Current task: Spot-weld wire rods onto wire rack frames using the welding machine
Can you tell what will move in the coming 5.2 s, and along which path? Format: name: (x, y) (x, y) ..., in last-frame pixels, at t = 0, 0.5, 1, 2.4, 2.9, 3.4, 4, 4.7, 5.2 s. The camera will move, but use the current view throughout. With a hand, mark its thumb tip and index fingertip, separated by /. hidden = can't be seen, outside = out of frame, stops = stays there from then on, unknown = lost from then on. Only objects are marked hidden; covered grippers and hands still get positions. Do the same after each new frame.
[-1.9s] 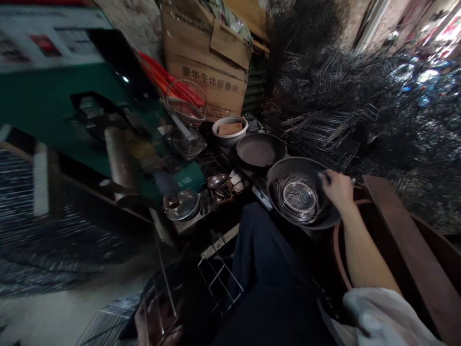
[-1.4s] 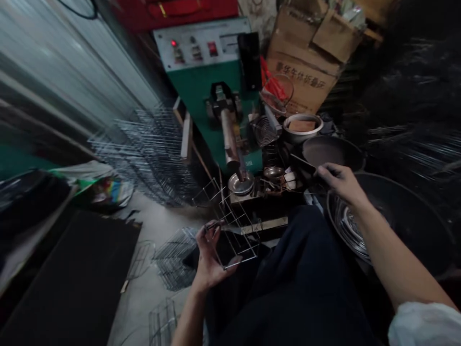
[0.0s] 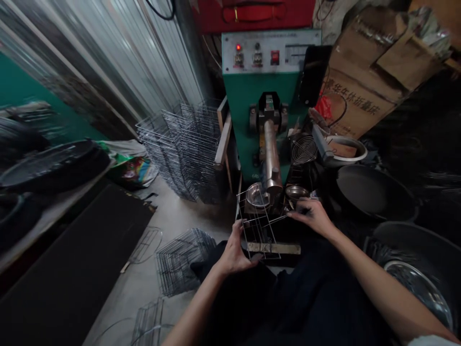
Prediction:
wire rack frame: (258, 226) (260, 220) (261, 217) hidden (257, 214) (251, 213) (262, 234) (265, 230) (265, 226)
long bent wire rod: (275, 218) (275, 212) (276, 209) hidden (290, 198) (285, 204) hidden hidden hidden
long bent wire rod: hidden hidden hidden hidden hidden outside (292, 218) (289, 216) (288, 212)
left hand: (258, 256)/(244, 219) (260, 246)/(246, 213) (261, 242)/(248, 209) unknown
right hand: (288, 213)/(299, 217) (286, 207)/(298, 211) (286, 203)/(297, 208) (388, 296)/(387, 289) (407, 316)/(401, 304) outside (320, 203)/(331, 213) (309, 200)/(317, 209) (307, 198)/(312, 205)

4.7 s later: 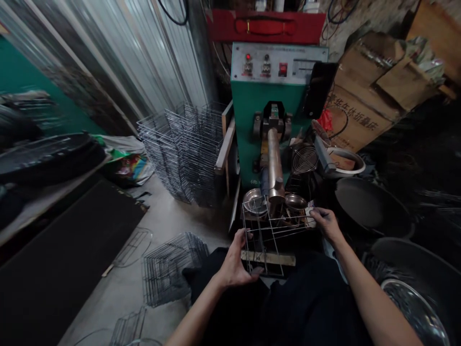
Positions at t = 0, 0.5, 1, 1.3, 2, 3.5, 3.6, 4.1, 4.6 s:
wire rack frame: (263, 240) (263, 236) (264, 233) (265, 232) (258, 272) (266, 233) (266, 233) (267, 233) (264, 226)
long bent wire rod: (288, 226) (287, 222) (286, 220) (288, 221) (293, 267) (285, 221) (285, 221) (288, 224) (284, 219)
left hand: (258, 269)/(247, 228) (258, 262)/(247, 223) (258, 260)/(249, 222) (259, 258)/(250, 220) outside/(237, 257) (255, 262)/(245, 221) (256, 260)/(246, 220) (258, 262)/(250, 220) (257, 254)/(246, 215)
right hand: (310, 212)/(316, 221) (307, 209)/(311, 216) (308, 208)/(309, 214) (309, 206)/(313, 214) (322, 273)/(311, 260) (301, 208)/(310, 214) (301, 207)/(310, 214) (307, 217)/(309, 222) (292, 207)/(300, 215)

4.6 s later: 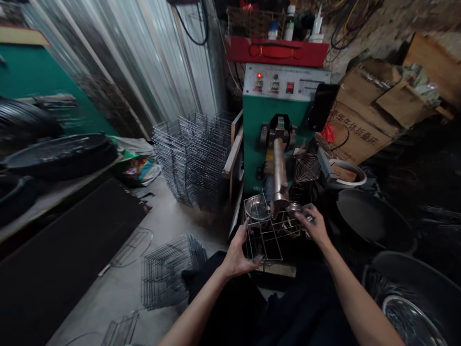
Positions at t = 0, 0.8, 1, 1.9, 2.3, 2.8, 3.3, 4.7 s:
wire rack frame: (267, 231) (268, 224) (270, 237) outside outside (279, 345) (287, 341) (276, 338)
right hand: (295, 214)/(302, 222) (296, 209)/(302, 216) (312, 219)/(312, 215) (294, 242)/(290, 243) (291, 233)/(286, 232) (287, 227)/(284, 227) (287, 225)/(283, 225) (300, 233)/(298, 240)

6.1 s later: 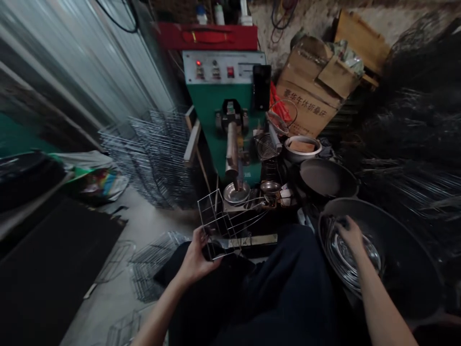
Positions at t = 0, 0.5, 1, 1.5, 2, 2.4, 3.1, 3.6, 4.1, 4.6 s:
wire rack frame: (220, 224) (216, 223) (212, 217) (212, 213) (208, 204) (211, 206) (189, 202) (185, 202) (187, 193) (173, 188)
short wire rod: (337, 223) (246, 206) (237, 200) (237, 195) (237, 193) hidden hidden hidden hidden hidden
left hand: (221, 253)/(209, 228) (209, 252)/(203, 226) (209, 245)/(201, 220) (209, 238)/(200, 216) (208, 231)/(200, 209) (209, 233)/(200, 208) (188, 232)/(171, 204) (181, 224)/(168, 198) (184, 221)/(167, 194) (173, 214)/(153, 188)
right hand: (327, 221)/(323, 222) (251, 208)/(244, 207) (241, 203)/(234, 202) (240, 199)/(232, 198) (238, 190)/(238, 190) (339, 226)/(341, 230) (350, 251)/(353, 257) (344, 238)/(348, 242) (251, 212)/(242, 210) (245, 205)/(235, 204)

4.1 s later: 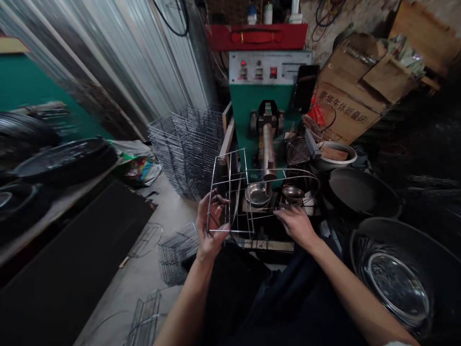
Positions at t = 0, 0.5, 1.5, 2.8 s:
wire rack frame: (232, 194) (222, 187) (217, 177) (221, 169)
short wire rod: (277, 210) (270, 204) (279, 195) (276, 191)
left hand: (229, 222)/(214, 192) (221, 214)/(203, 185) (215, 203)/(202, 178) (217, 178)/(210, 162)
right hand: (282, 219)/(273, 216) (275, 211)/(265, 208) (279, 201)/(273, 200) (278, 195)/(275, 195)

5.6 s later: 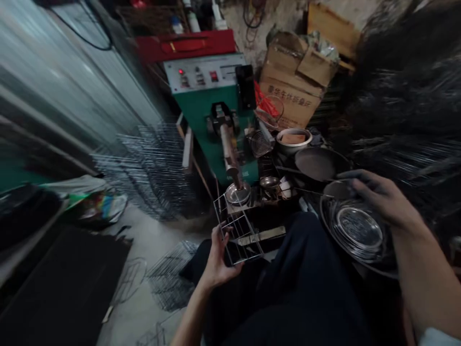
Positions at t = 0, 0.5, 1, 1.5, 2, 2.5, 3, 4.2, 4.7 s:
wire rack frame: (238, 229) (226, 224) (228, 217) (230, 207) (233, 204) (231, 199) (232, 198) (230, 196) hidden
long bent wire rod: hidden (267, 203) (262, 198) (253, 195) (253, 193) (253, 190) (254, 189) (254, 184) hidden
left hand: (242, 258)/(223, 224) (231, 259)/(210, 224) (232, 248)/(214, 216) (233, 234)/(217, 205) (233, 227)/(220, 200) (233, 222)/(220, 196) (233, 219)/(220, 195) (236, 215)/(221, 192) unknown

